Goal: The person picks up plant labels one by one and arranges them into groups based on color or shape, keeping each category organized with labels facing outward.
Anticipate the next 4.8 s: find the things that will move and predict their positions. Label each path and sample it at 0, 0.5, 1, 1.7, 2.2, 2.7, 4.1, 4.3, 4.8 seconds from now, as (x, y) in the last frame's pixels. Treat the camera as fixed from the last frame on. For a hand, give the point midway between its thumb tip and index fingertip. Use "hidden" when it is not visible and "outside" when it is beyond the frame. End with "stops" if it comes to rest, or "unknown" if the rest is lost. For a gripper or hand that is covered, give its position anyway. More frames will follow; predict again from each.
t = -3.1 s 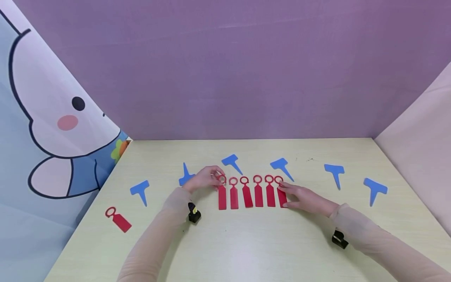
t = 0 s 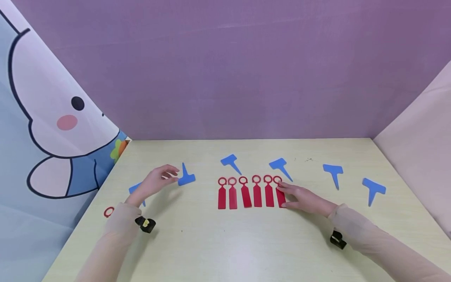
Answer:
red ring-top plant label: (109, 212) (109, 212) (109, 212) (109, 212) (109, 212) (109, 212) (118, 220) stops
left hand: (177, 175) (163, 181) (146, 187) (125, 197) (117, 200) (112, 207) (111, 215) stops

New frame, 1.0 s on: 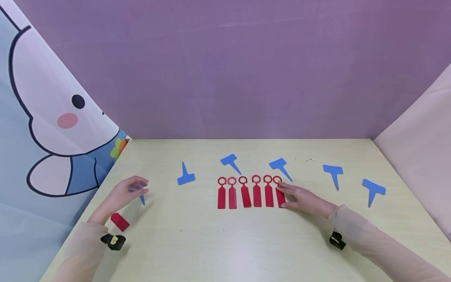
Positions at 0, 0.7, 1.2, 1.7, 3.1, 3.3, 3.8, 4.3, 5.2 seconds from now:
red ring-top plant label: (118, 220) (118, 220) (118, 220) (118, 220) (118, 219) (118, 219) (118, 219) (118, 218) (127, 212)
left hand: (146, 186) (125, 195) (117, 199) (111, 205) (110, 214) (111, 213) (111, 213) (110, 211) (117, 199)

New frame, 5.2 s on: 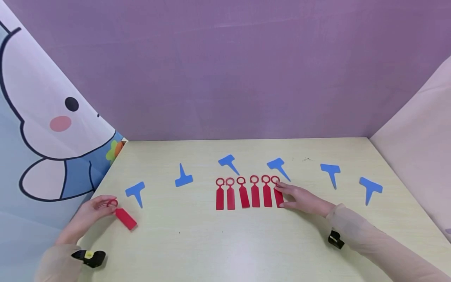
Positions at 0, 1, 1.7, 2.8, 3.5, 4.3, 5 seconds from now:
red ring-top plant label: (123, 215) (158, 200) (183, 193) (201, 192) (208, 193) stops
left hand: (114, 202) (153, 185) (180, 177) (201, 176) (209, 179) stops

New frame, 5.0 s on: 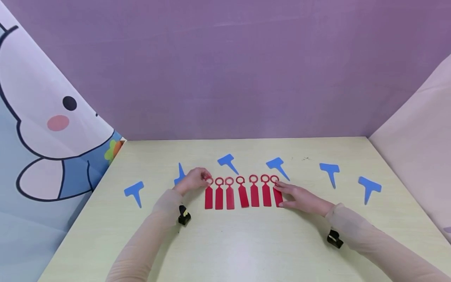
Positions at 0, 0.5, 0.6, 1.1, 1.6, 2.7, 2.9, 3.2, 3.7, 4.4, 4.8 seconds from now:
left hand: (209, 182) (210, 182) (209, 181) (203, 176) (189, 176) (159, 181) (155, 183) (146, 185) (137, 188) stops

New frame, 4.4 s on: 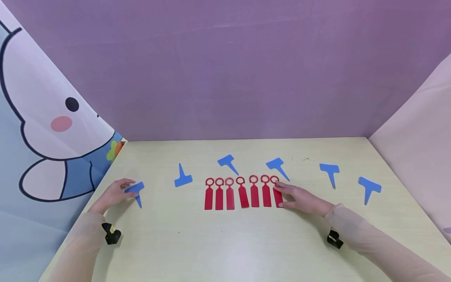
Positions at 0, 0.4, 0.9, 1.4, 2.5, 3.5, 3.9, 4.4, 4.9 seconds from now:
blue T-shaped plant label: (135, 190) (135, 190) (135, 190) (135, 191) (136, 191) (144, 191) (151, 193) (167, 198) (179, 202)
left hand: (136, 189) (136, 190) (136, 190) (136, 191) (135, 190) (141, 185) (148, 186) (160, 189) (173, 194)

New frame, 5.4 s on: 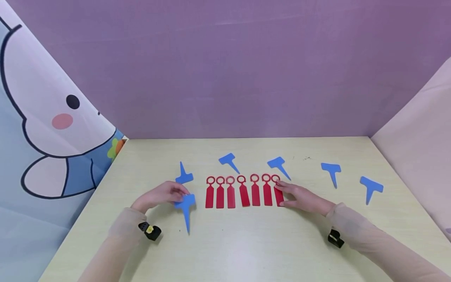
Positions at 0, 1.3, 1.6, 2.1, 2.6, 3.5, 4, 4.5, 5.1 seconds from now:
blue T-shaped plant label: (185, 204) (193, 215) stops
left hand: (184, 198) (194, 210) (195, 211) (194, 211) (194, 212) (191, 204) (186, 193) (181, 185) (179, 180)

